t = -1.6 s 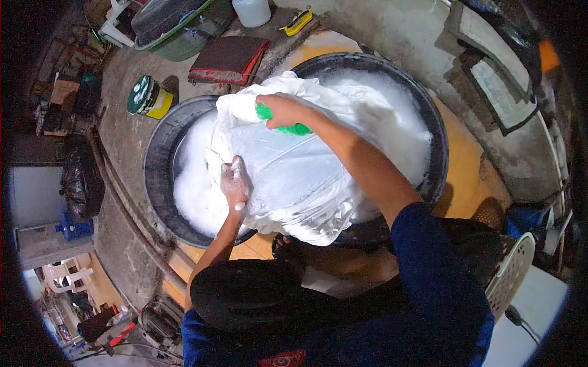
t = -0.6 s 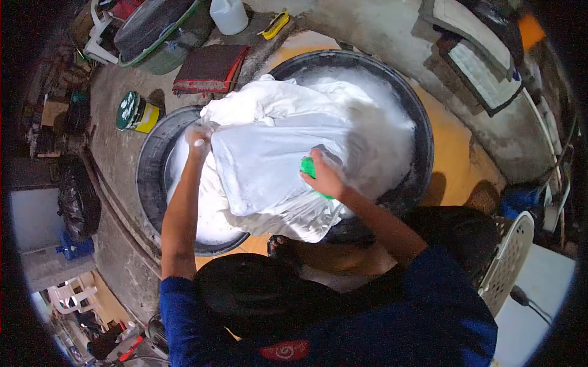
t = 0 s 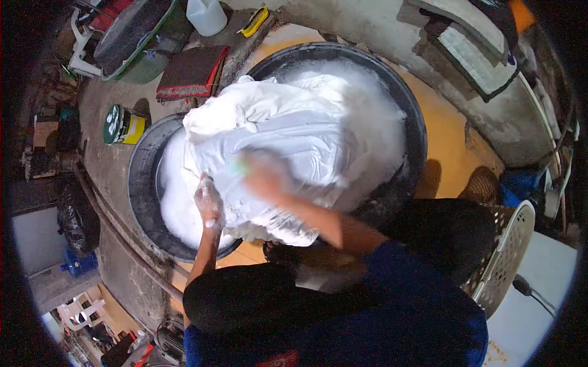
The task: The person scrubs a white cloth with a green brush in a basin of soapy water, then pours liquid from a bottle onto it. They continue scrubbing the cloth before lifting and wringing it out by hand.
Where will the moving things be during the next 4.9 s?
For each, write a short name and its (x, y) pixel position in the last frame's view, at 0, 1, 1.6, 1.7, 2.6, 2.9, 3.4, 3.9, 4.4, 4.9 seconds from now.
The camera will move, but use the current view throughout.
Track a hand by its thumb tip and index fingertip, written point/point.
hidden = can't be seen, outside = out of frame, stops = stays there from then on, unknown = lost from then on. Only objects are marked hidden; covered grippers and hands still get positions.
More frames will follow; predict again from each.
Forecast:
green scrub brush: (248, 171) (283, 122) (286, 159) (345, 136) (273, 155) (334, 131) (249, 157) (210, 160) (309, 139) (333, 135)
left hand: (208, 180)/(211, 176) (205, 180)/(212, 179) (203, 181)/(212, 184) (205, 182)/(212, 184) (203, 181)/(211, 181) (206, 182)/(214, 185) (209, 181)/(214, 183) (210, 184)/(217, 185) (206, 182)/(212, 185) (206, 182)/(216, 189)
right hand: (251, 168)/(253, 156) (293, 133)/(293, 114) (287, 161)/(289, 146) (325, 145)/(327, 135) (271, 161)/(271, 148) (313, 143)/(316, 130) (254, 163)/(253, 145) (234, 156)/(231, 140) (293, 153)/(294, 140) (320, 146)/(320, 134)

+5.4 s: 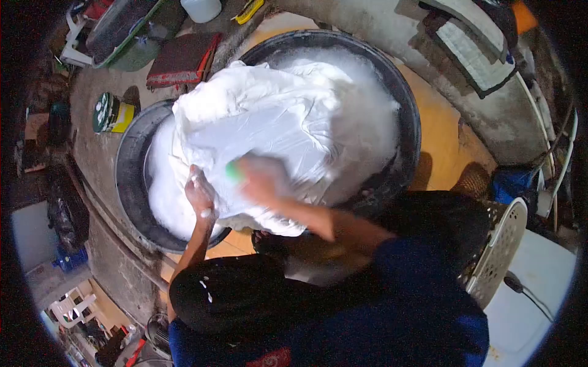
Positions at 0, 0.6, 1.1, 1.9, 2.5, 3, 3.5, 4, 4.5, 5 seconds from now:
white cloth: (255, 145) (253, 150) (246, 160) (239, 138) (251, 147) (251, 147) (247, 149) (247, 145) stops
green scrub brush: (238, 173) (323, 134) (330, 131) (319, 73) (355, 142) (354, 140) (335, 190) (252, 163) (318, 122) (201, 166)
left hand: (196, 171)/(206, 175) (197, 187)/(203, 174) (175, 208)/(170, 203) (127, 90)/(123, 93) (197, 175)/(194, 168) (173, 195)/(158, 187) (151, 193)/(147, 187) (190, 153)/(199, 165) (190, 152)/(197, 168) (190, 162)/(200, 171)
right hand: (251, 178)/(239, 164) (312, 130)/(320, 114) (315, 127)/(322, 111) (308, 63)/(321, 51) (342, 136)/(355, 117) (346, 138)/(349, 118) (338, 202)/(325, 187) (256, 165)/(258, 148) (289, 140)/(289, 130) (229, 162)/(227, 142)

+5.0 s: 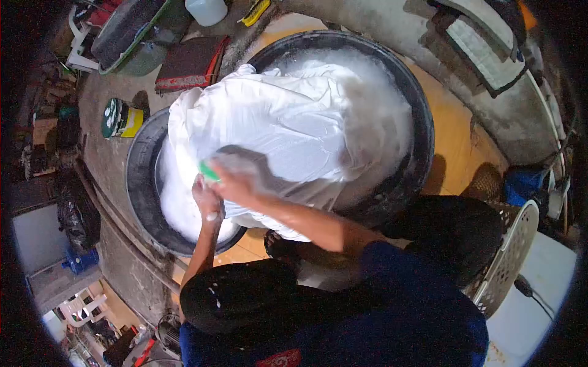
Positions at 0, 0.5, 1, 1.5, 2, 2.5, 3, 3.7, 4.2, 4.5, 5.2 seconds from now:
green scrub brush: (212, 173) (259, 127) (346, 115) (365, 140) (312, 151) (231, 172) (324, 113) (218, 142) (329, 123) (273, 148) (234, 157)
right hand: (241, 168)/(238, 148) (264, 134)/(267, 119) (328, 123)/(334, 111) (351, 144)/(352, 129) (352, 198)/(352, 191) (248, 176)/(237, 163) (307, 126)/(306, 110) (225, 150)/(222, 133) (306, 132)/(309, 117) (278, 154)/(278, 143) (245, 168)/(241, 154)

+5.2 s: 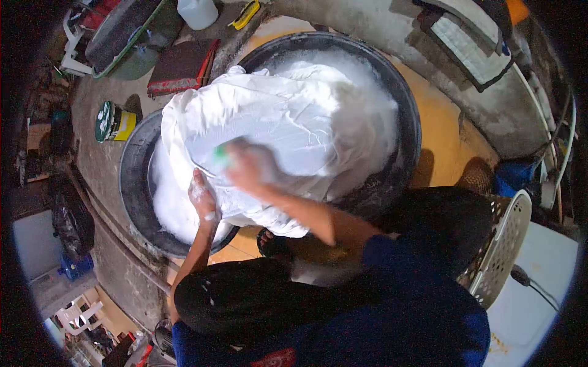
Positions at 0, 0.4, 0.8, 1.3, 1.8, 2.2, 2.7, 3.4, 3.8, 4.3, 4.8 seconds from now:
white cloth: (252, 150) (252, 148) (254, 145) (253, 151) (245, 156) (233, 172) (247, 167) (266, 151) (265, 150) (257, 149) (257, 144)
green scrub brush: (225, 155) (210, 150) (221, 138) (336, 128) (324, 144) (331, 166) (366, 181) (349, 176) (368, 149) (341, 117) (279, 120)
left hand: (196, 170)/(206, 181) (196, 174)/(209, 181) (197, 171)/(211, 173) (189, 173)/(204, 164) (154, 184)/(158, 184) (146, 252)/(149, 254) (145, 238)/(147, 238) (221, 86)/(222, 75) (202, 108)/(195, 86) (204, 168)/(209, 178) (205, 172)/(206, 174)
right hand: (236, 166)/(232, 152) (219, 162)/(217, 147) (234, 144)/(230, 135) (328, 126)/(337, 109) (314, 144)/(323, 123) (323, 170)/(317, 140) (366, 193)/(360, 174) (353, 185)/(353, 174) (355, 152)/(356, 136) (321, 121)/(326, 115) (277, 129)/(276, 113)

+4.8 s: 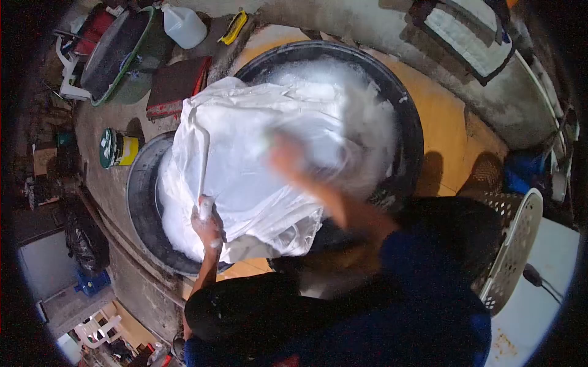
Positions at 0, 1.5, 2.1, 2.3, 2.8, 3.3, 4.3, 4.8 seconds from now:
green scrub brush: (272, 140) (338, 128) (204, 187) (321, 112) (270, 125) (215, 204) (332, 117) (334, 107)
left hand: (204, 199)/(206, 200) (204, 204)/(212, 208) (205, 205)/(213, 209) (205, 204)/(212, 207) (207, 205)/(210, 202) (206, 205)/(213, 208) (206, 204)/(214, 213) (206, 206)/(211, 207)
right hand: (271, 150)/(268, 133) (309, 135)/(310, 126) (244, 166)/(239, 153) (307, 119)/(308, 110) (276, 130)/(275, 118) (256, 173)/(250, 157) (314, 130)/(314, 121) (329, 112)/(337, 99)

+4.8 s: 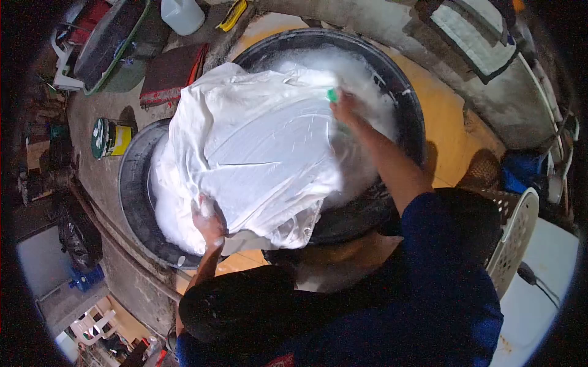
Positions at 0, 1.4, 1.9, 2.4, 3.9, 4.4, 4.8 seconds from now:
white cloth: (252, 154) (265, 162) (266, 164) (263, 164) (254, 162) (249, 155) (249, 155)
green scrub brush: (334, 97) (357, 118) (356, 123) (353, 92) (246, 145) (215, 189) (204, 191)
left hand: (202, 197)/(207, 198) (200, 164)/(188, 153) (199, 177)/(199, 165) (158, 153)/(155, 154) (192, 184)/(190, 183) (190, 186)/(192, 193) (192, 188)/(192, 190)
right hand: (329, 102)/(338, 89) (348, 116)/(354, 108) (347, 121)/(352, 111) (345, 89)/(351, 73) (251, 151)/(256, 133) (241, 175)/(237, 162) (225, 179)/(218, 160)

